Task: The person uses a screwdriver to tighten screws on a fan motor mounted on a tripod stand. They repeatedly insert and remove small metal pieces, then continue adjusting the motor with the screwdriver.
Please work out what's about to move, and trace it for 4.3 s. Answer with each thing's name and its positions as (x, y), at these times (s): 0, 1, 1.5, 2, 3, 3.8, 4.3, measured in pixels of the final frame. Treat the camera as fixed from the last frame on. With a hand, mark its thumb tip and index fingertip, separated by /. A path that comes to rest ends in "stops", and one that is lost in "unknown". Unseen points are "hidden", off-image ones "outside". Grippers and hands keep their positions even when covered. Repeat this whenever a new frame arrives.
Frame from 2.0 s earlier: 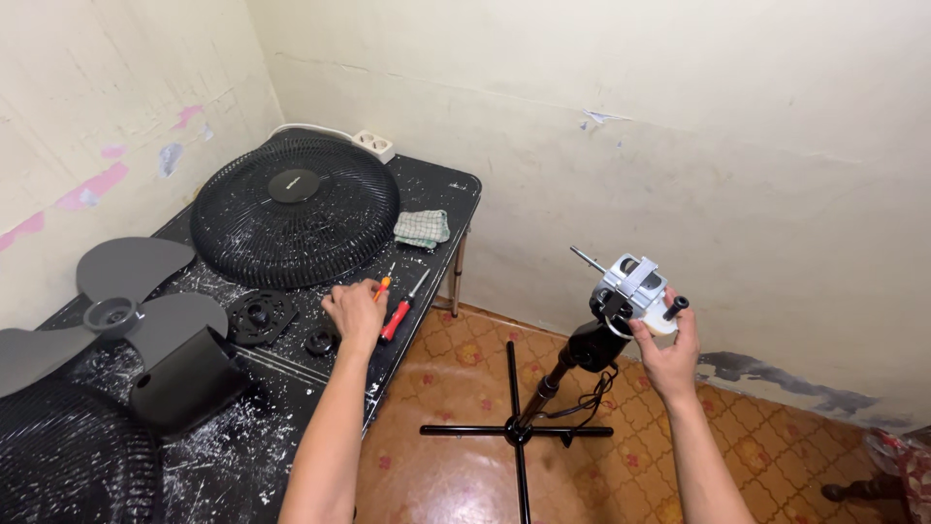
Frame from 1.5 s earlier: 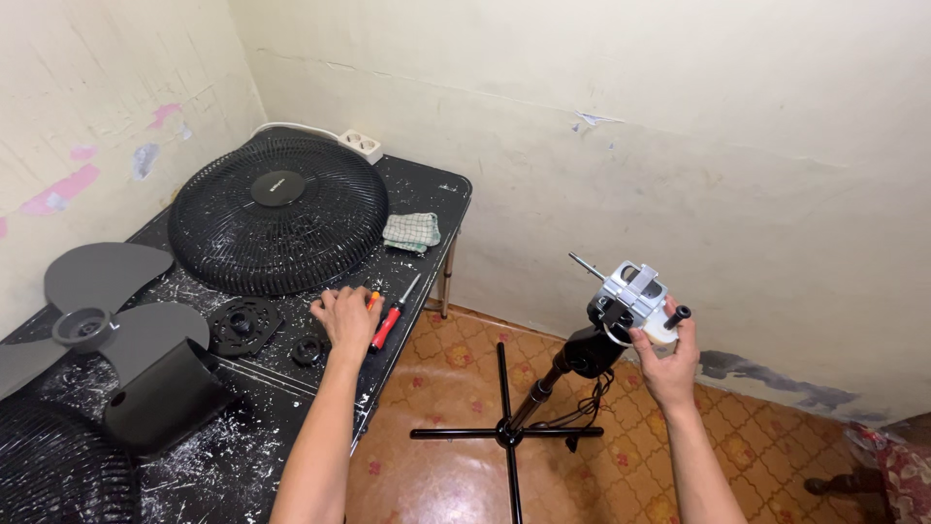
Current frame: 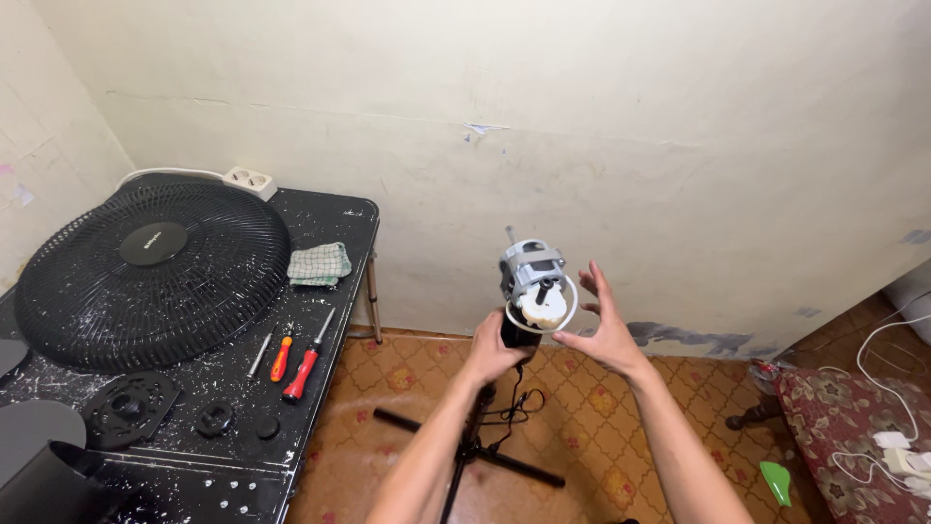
silver fan motor on black stand: (537, 284) (533, 302) (520, 294) (507, 298) (522, 309) (536, 289) (536, 290)
left hand: (532, 346)/(517, 310) (530, 373)/(512, 321) (517, 359)/(500, 313) (487, 358)/(459, 293) (520, 333)/(495, 284) (525, 350)/(499, 319) (516, 340)/(481, 288)
right hand: (555, 337)/(594, 261) (515, 340)/(559, 300) (528, 349)/(556, 301) (526, 338)/(544, 328) (550, 305)/(538, 265) (560, 271)/(541, 245) (562, 268)/(539, 245)

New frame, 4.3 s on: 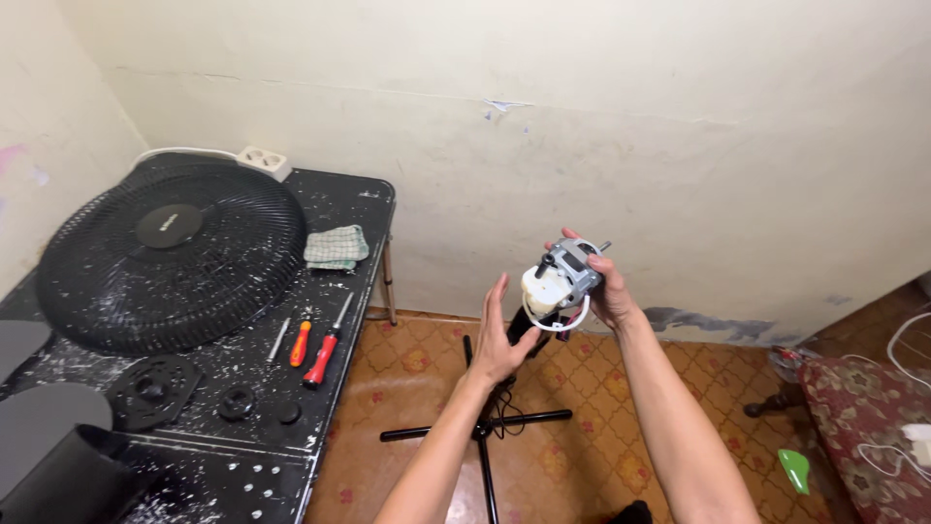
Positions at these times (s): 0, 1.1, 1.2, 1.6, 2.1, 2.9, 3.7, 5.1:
silver fan motor on black stand: (561, 279) (531, 295) (531, 296) (540, 302) (559, 284) (555, 267) (551, 267) (533, 289)
left hand: (539, 331)/(503, 276) (514, 326)/(486, 288) (514, 328)/(485, 289) (528, 328)/(501, 289) (560, 320)/(521, 302) (577, 322)/(561, 286) (523, 302)/(525, 293) (270, 423)/(267, 416)
right hand: (591, 257)/(564, 231) (537, 322)/(567, 281) (536, 323)/(566, 282) (544, 326)/(573, 278) (564, 280)/(564, 244) (564, 265)/(560, 231) (555, 270)/(557, 236) (460, 356)/(458, 346)

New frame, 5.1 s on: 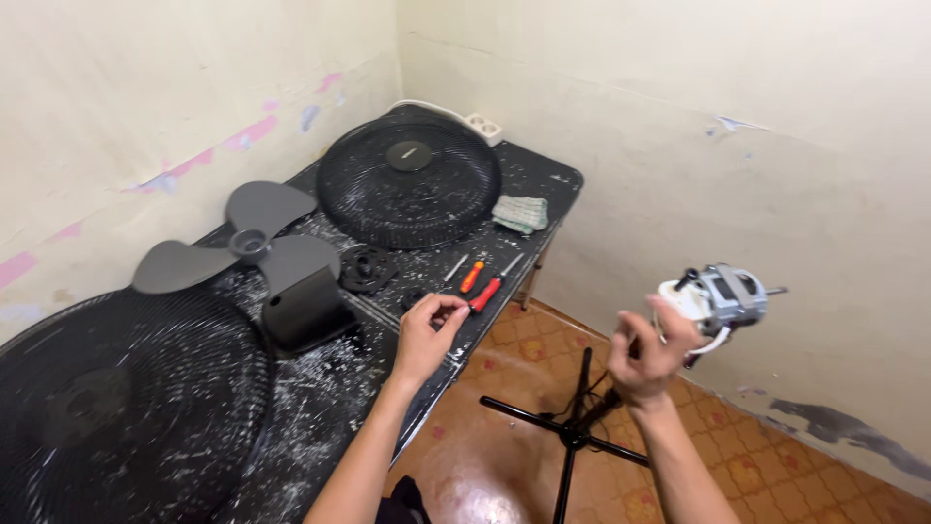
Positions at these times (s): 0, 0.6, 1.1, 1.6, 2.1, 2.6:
small silver screw: hidden hidden hidden (409, 361) (388, 353) (398, 357)
left hand: (464, 310)/(462, 305) (417, 389)/(408, 366) (413, 381)/(410, 374) (401, 366)/(404, 359) (388, 352)/(396, 355) (394, 357)/(398, 363)
right hand: (626, 326)/(629, 316) (441, 364)/(434, 346) (436, 373)/(434, 340) (435, 371)/(434, 339) (393, 363)/(389, 342) (399, 364)/(401, 352)

